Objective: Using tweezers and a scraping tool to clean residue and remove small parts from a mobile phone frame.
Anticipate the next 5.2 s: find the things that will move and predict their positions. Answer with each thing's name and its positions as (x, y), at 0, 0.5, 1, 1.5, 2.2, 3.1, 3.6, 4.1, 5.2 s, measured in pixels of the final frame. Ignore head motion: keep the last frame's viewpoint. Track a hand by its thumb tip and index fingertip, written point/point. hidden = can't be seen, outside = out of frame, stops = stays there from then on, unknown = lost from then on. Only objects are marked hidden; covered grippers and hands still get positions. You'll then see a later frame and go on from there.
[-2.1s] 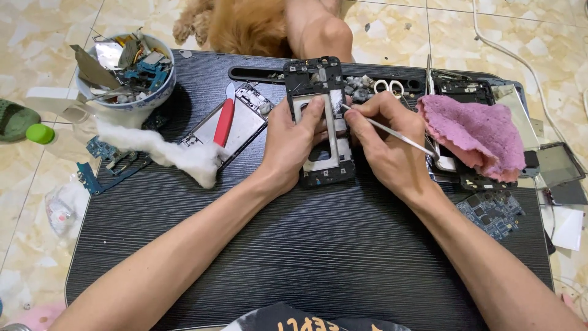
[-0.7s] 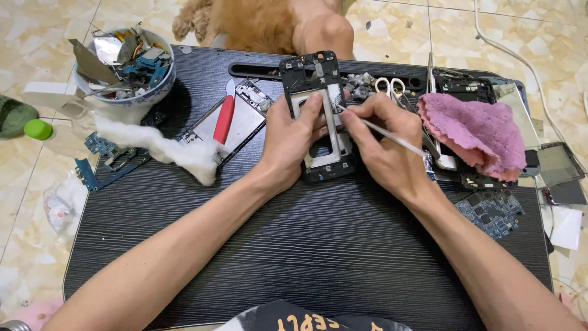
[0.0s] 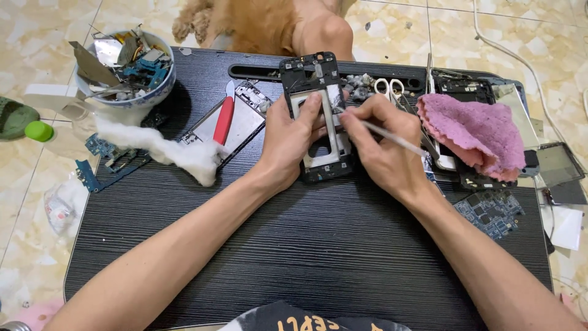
black phone midframe with silver center: (318, 117) (319, 119) (320, 118) (318, 118) (318, 119) (323, 131) (317, 129) (307, 130) (290, 138)
metal tweezers: (384, 132) (390, 129) (394, 128) (392, 131) (388, 127) (400, 126) stops
left hand: (324, 86)/(329, 92) (325, 87)/(329, 93) (324, 87)/(328, 92) (325, 88)/(329, 92) (318, 88)/(333, 93) (312, 84)/(330, 91) (321, 76)/(313, 71) (309, 94)/(319, 74) (299, 99)/(294, 94)
right hand: (345, 114)/(349, 118) (353, 111)/(355, 115) (356, 108)/(358, 114) (353, 111)/(357, 108) (354, 110)/(367, 108) (365, 108)/(378, 109) stops

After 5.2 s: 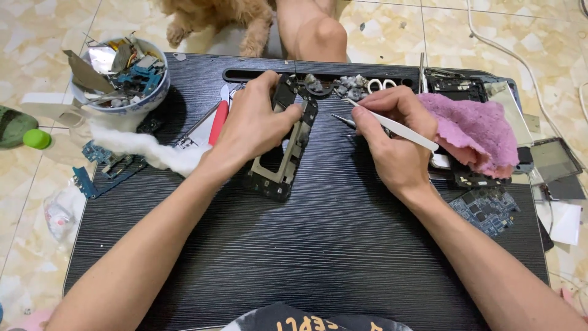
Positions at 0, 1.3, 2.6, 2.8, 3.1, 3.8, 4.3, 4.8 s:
black phone midframe with silver center: (283, 140) (338, 132) (355, 109) stops
metal tweezers: (393, 125) (410, 110) (373, 132) (374, 132) (365, 139) (370, 135) (368, 136) (373, 136)
left hand: (291, 101)/(286, 96) (312, 126)/(315, 98) (331, 136)/(339, 116) (331, 137)/(341, 104) stops
right hand: (355, 109)/(366, 108) (365, 105)/(379, 104) (343, 119)/(357, 126) (345, 117)/(357, 125) (337, 123)/(351, 132) (340, 119)/(349, 125) (338, 121)/(354, 132) (341, 120)/(354, 129)

